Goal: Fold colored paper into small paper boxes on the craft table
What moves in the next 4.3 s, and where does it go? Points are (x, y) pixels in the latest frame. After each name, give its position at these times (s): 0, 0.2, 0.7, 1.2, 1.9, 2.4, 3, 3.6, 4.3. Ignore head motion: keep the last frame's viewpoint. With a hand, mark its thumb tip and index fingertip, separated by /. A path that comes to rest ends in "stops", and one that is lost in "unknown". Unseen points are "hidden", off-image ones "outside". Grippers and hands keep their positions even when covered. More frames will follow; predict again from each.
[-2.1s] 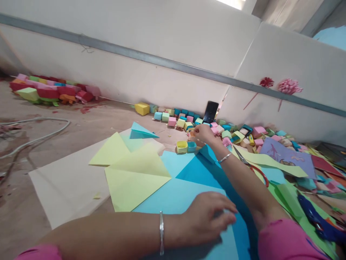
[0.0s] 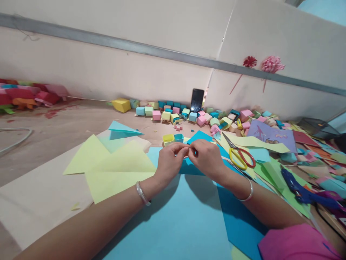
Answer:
left hand: (189, 149)/(192, 150) (188, 150)/(190, 146) (185, 156)/(188, 140) (185, 144)/(196, 150) (191, 155)/(194, 145) (186, 155)/(193, 159) (187, 155)/(191, 163) (192, 157)/(196, 151) (181, 147)/(189, 149)

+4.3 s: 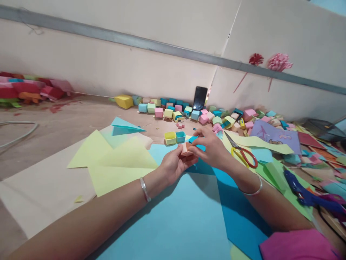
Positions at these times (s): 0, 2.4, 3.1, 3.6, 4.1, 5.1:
small peach paper box: (185, 149) (175, 127) stops
pale yellow square paper sheet: (122, 166) (117, 174) (182, 168) (188, 163) (191, 166) (191, 181)
left hand: (183, 145)/(190, 147) (210, 242)/(218, 231) (210, 232)/(217, 225) (216, 215)/(210, 196) (205, 184)/(204, 185) (186, 156)/(190, 149)
right hand: (191, 147)/(191, 149) (150, 168)/(144, 171) (209, 166)/(203, 168) (215, 175)/(208, 171) (219, 176)/(214, 169) (213, 200)/(205, 196)

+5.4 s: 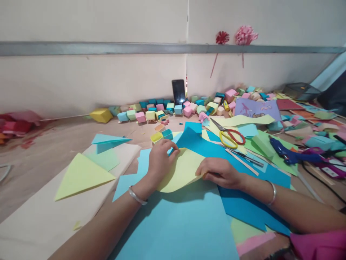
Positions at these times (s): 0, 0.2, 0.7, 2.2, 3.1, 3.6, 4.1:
pale yellow square paper sheet: (183, 170) (190, 167) (192, 172) (199, 154) (201, 156) (195, 154) (198, 160)
left hand: (177, 150)/(178, 151) (185, 154)/(186, 156) (192, 158)/(193, 161) (191, 160)/(189, 165) (189, 160)/(186, 167) (190, 158)/(184, 156) (188, 167)/(186, 162)
right hand: (204, 178)/(202, 180) (203, 170)/(206, 170) (201, 166)/(205, 170) (200, 138)/(201, 142) (200, 139)/(200, 141) (197, 140)/(197, 140) (195, 145)/(196, 145)

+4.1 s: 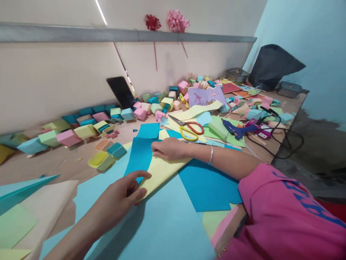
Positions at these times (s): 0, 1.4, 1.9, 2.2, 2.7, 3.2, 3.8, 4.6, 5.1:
pale yellow square paper sheet: (161, 170) (165, 170) (169, 166) (171, 165) (172, 165) (169, 166) (165, 171) (163, 182) (166, 178)
left hand: (148, 185)/(148, 178) (143, 194)/(150, 188) (159, 190)/(167, 176) (164, 175)/(160, 165) (165, 175)/(161, 164) (168, 194)/(167, 178) (176, 204)/(167, 191) (175, 209)/(174, 221) unknown

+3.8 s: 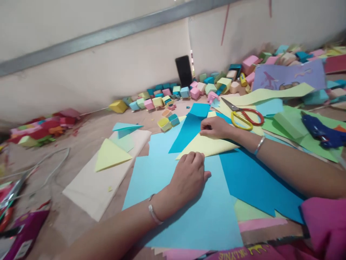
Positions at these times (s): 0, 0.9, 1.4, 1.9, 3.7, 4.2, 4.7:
pale yellow square paper sheet: (205, 145) (204, 152) (206, 150) (208, 149) (193, 156) (204, 153) (213, 151)
left hand: (209, 174)/(204, 161) (209, 177)/(205, 185) unknown

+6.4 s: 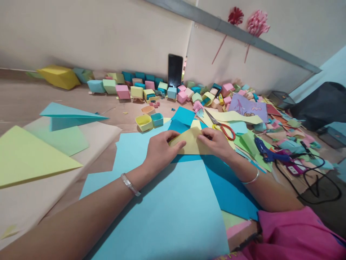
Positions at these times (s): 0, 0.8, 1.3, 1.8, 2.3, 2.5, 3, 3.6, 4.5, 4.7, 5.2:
pale yellow square paper sheet: (191, 143) (189, 134) (190, 135) (197, 131) (197, 138) (193, 134) (192, 131) (190, 136) (191, 130) (193, 126) (198, 134)
left hand: (181, 141)/(181, 139) (185, 136)/(181, 133) (185, 138)/(180, 133) (189, 143)/(182, 112) (188, 134)/(180, 136) (182, 125)/(176, 127) (183, 128)/(180, 122) (196, 156)/(193, 127) (173, 128)/(169, 136) (173, 127)/(168, 137) (180, 130)/(189, 121)
right hand: (199, 136)/(204, 143) (201, 132)/(201, 119) (203, 131)/(202, 126) (216, 122)/(216, 124) (225, 115)/(224, 117) (219, 117)/(211, 117) (206, 131)/(203, 125) (204, 132)/(200, 126) (205, 134)/(197, 130) (215, 131)/(209, 115) (210, 130)/(209, 128)

